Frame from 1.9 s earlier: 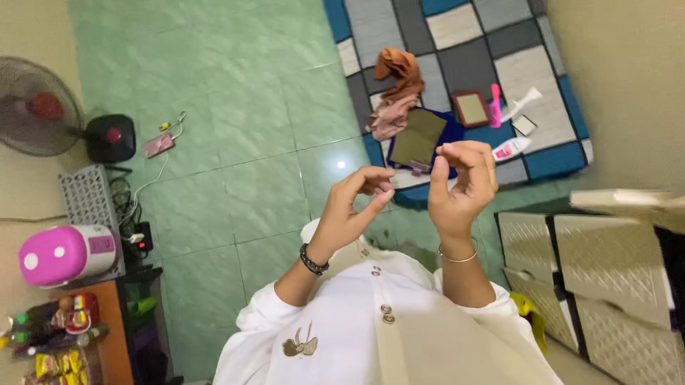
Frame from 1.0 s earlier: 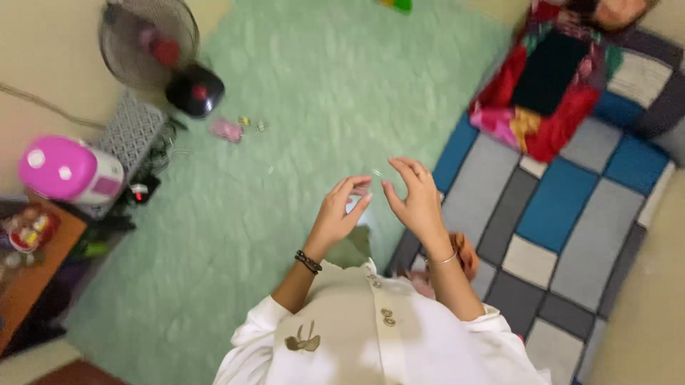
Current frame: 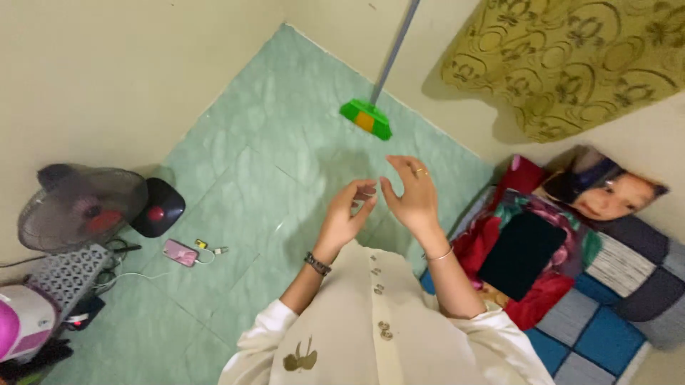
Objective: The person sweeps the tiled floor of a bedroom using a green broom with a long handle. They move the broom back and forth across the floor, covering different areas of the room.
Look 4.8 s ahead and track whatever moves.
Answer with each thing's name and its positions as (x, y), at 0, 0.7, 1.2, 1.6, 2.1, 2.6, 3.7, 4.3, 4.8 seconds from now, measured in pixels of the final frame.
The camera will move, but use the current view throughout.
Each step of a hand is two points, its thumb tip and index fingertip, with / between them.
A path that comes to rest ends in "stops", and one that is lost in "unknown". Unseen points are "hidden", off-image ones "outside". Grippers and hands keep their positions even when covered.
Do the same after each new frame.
green broom with long gray handle: (390, 62) (390, 62) (390, 62) outside (411, 68) (411, 155) (355, 149) (323, 129) (421, 131)
left hand: (374, 200)/(374, 185) (400, 61)/(399, 51) outside (411, 4)/outside (402, 99)/(407, 81) (409, 166)/(409, 158) (346, 157)/(348, 152) (320, 144)/(316, 136) (410, 142)/(407, 135)
right hand: (385, 180)/(388, 160) (408, 35)/(413, 15) outside outside (424, 46)/(449, 18) (427, 195)/(435, 176) (359, 138)/(355, 143) (326, 114)/(325, 110) (440, 116)/(434, 116)

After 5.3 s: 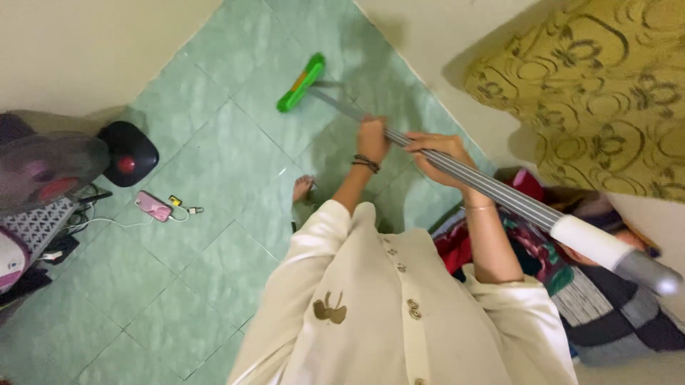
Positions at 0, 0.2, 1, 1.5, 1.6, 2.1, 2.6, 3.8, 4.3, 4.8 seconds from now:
green broom with long gray handle: (395, 137) (321, 114) (327, 78) (372, 69) (369, 68) (270, 30) outside (323, 1) outside outside
left hand: (388, 135)/(385, 122) (319, 114)/(315, 105) (329, 99)/(328, 89) (361, 83)/(361, 83) (356, 82)/(357, 81) (258, 51)/(261, 50) (295, 11)/(298, 11) (319, 23)/(320, 24) outside outside
right hand: (416, 153)/(407, 151) (334, 118)/(326, 119) (331, 63)/(322, 62) (395, 43)/(395, 42) (391, 45)/(388, 44) outside outside outside outside outside

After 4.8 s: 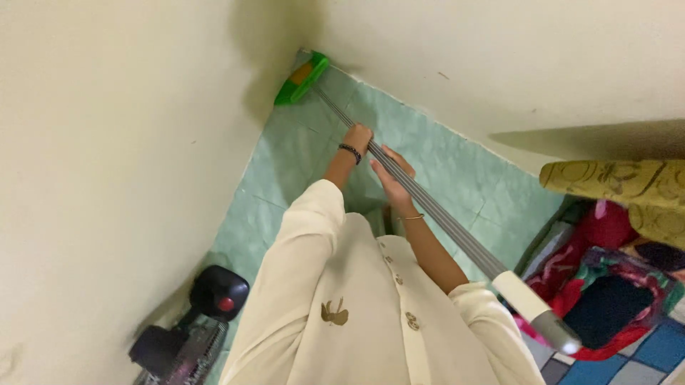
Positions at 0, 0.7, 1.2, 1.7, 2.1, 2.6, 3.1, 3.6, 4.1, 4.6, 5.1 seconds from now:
green broom with long gray handle: (377, 152) (418, 219) (379, 183) (409, 229) (412, 180) (434, 222) (468, 252) (412, 205) (416, 210) (444, 272) (440, 249)
left hand: (365, 143)/(366, 137) (412, 207)/(411, 209) (370, 167)/(371, 168) (406, 217)/(402, 220) (400, 168)/(403, 168) (424, 205)/(424, 206) (453, 233)/(456, 233) (404, 197)/(413, 178) (411, 204)/(411, 194) (439, 254)/(436, 249) (433, 231)/(436, 225)
right hand: (373, 161)/(384, 147) (417, 225)/(419, 222) (374, 189)/(378, 186) (409, 233)/(412, 231) (414, 183)/(416, 181) (437, 227)/(435, 229) (484, 268)/(478, 273) (410, 216)/(422, 212) (423, 210)/(423, 207) (456, 281)/(453, 276) (453, 251)/(450, 250)

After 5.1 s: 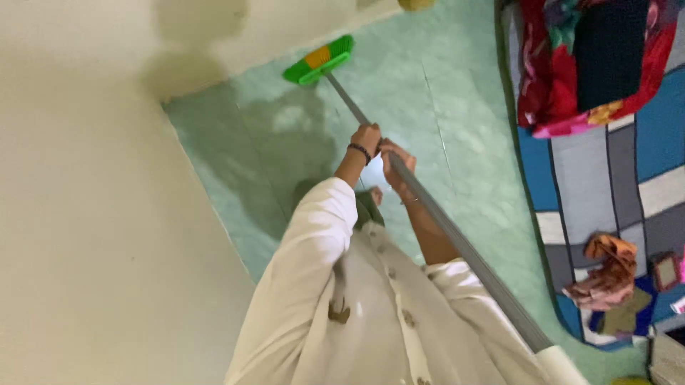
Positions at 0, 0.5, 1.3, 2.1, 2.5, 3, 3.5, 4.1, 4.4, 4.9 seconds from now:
green broom with long gray handle: (384, 150) (422, 155) (408, 71) (453, 89) (435, 106) (464, 148) (517, 67) (520, 143) (557, 111) (526, 80)
left hand: (377, 137)/(375, 129) (410, 145)/(405, 142) (404, 74)/(399, 76) (446, 83)/(445, 76) (427, 107)/(427, 101) (461, 147)/(453, 146) (509, 64)/(505, 65) (507, 141)/(500, 140) (543, 107)/(534, 110) (507, 81)/(513, 75)
right hand: (381, 147)/(377, 149) (427, 157)/(421, 158) (404, 62)/(400, 60) (458, 75)/(453, 75) (429, 98)/(435, 91) (473, 139)/(469, 139) (525, 52)/(525, 49) (538, 132)/(534, 128) (578, 103)/(580, 97) (550, 75)/(550, 68)

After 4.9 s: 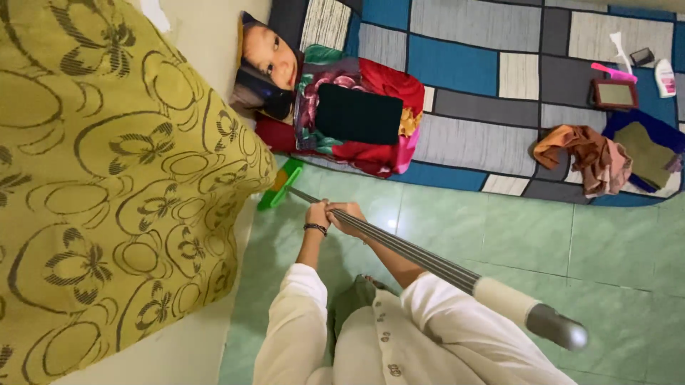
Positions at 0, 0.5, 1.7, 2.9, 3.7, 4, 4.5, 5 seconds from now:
green broom with long gray handle: (331, 211) (340, 228) (371, 210) (385, 187) (393, 190) (410, 198) (487, 213) (429, 224)
left hand: (329, 211)/(329, 202) (334, 222)/(336, 222) (367, 213)/(367, 212) (379, 191)/(377, 186) (394, 194)/(379, 193) (401, 201)/(394, 203) (472, 210)/(468, 210) (415, 221)/(414, 220)
right hand: (329, 212)/(323, 211) (339, 232)/(337, 238) (369, 210)/(365, 211) (383, 187)/(381, 188) (405, 189)/(396, 190) (416, 198)/(416, 196) (503, 215)/(495, 215) (435, 227)/(431, 225)

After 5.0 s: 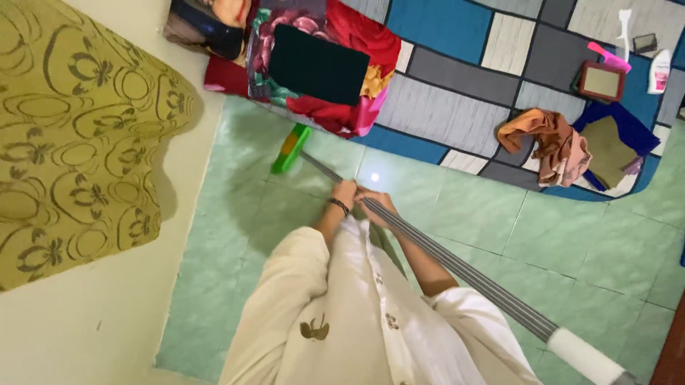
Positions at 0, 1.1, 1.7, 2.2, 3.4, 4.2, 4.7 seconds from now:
green broom with long gray handle: (360, 196) (404, 239) (463, 288) (359, 294) (415, 341) (433, 384) outside
left hand: (353, 188)/(353, 187) (393, 227)/(394, 227) (458, 277)/(457, 275) (358, 281)/(359, 282) (409, 322)/(408, 323) (428, 363)/(425, 363) outside
right hand: (357, 201)/(353, 199) (402, 251)/(398, 251) (463, 308)/(460, 304) (359, 318)/(353, 318) (414, 370)/(411, 371) outside outside

